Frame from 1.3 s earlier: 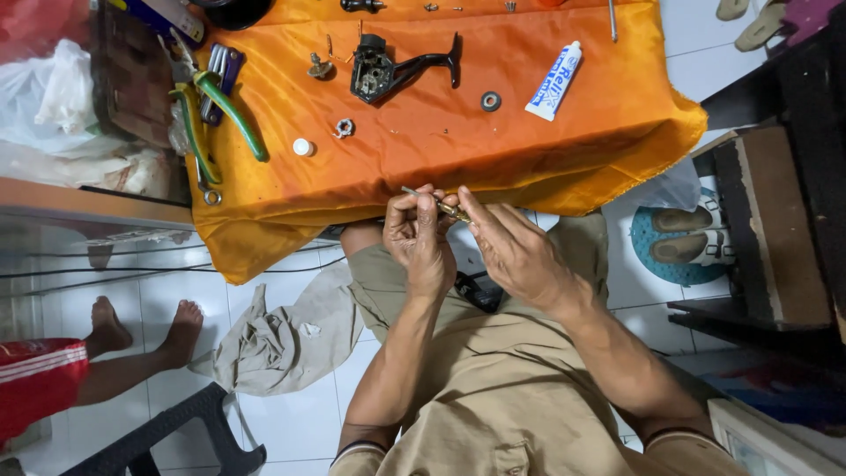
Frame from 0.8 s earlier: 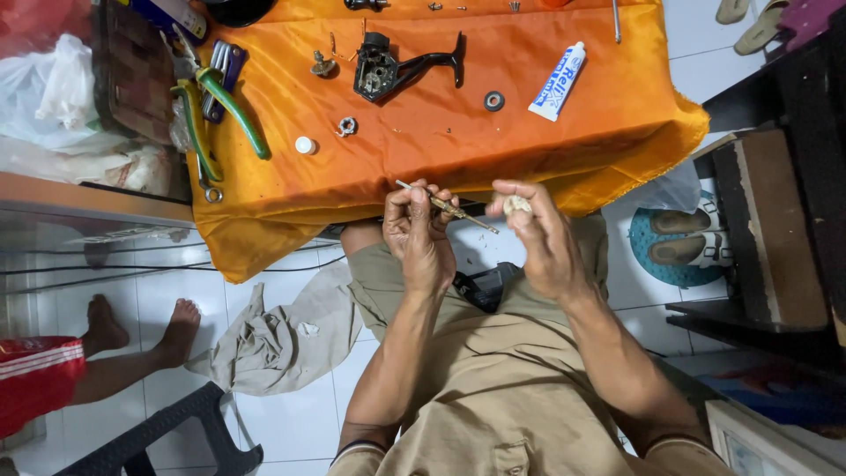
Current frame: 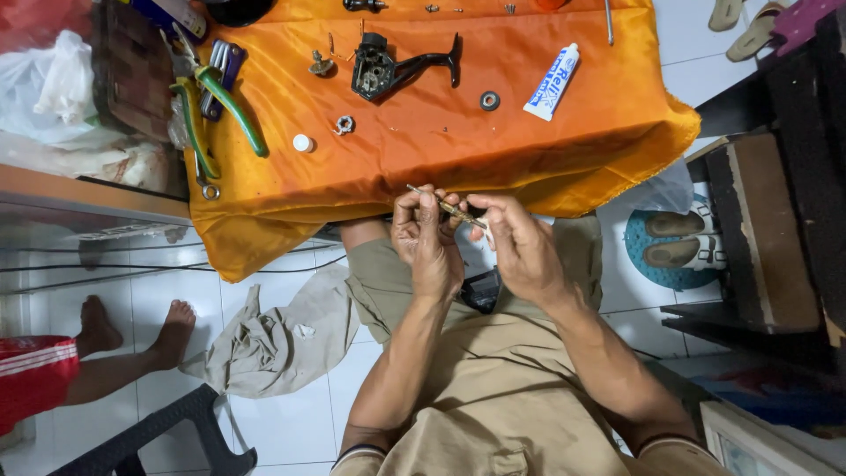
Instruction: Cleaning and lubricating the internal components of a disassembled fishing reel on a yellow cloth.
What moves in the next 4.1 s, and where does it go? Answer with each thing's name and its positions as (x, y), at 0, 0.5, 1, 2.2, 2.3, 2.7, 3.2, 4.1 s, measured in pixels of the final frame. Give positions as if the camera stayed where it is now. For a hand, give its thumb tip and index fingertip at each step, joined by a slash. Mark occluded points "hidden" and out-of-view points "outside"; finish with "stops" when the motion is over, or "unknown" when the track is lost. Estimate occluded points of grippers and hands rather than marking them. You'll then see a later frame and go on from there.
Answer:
small white tissue wad: (488, 233) (501, 225) (503, 207) hidden hidden (505, 209) (469, 208) (477, 228)
left hand: (422, 195)/(426, 193) (429, 198)/(428, 200) (423, 201)/(423, 207) (427, 207)/(424, 213) (427, 208)/(424, 214) (427, 204)/(425, 209) (418, 204)/(418, 210) (405, 203)/(406, 207)
right hand: (493, 219)/(470, 200) (471, 214)/(469, 202) (490, 206)/(475, 193) (457, 220)/(446, 193) (458, 217)/(443, 194) (488, 200)/(471, 178) (470, 209)/(454, 180) (459, 226)/(450, 199)

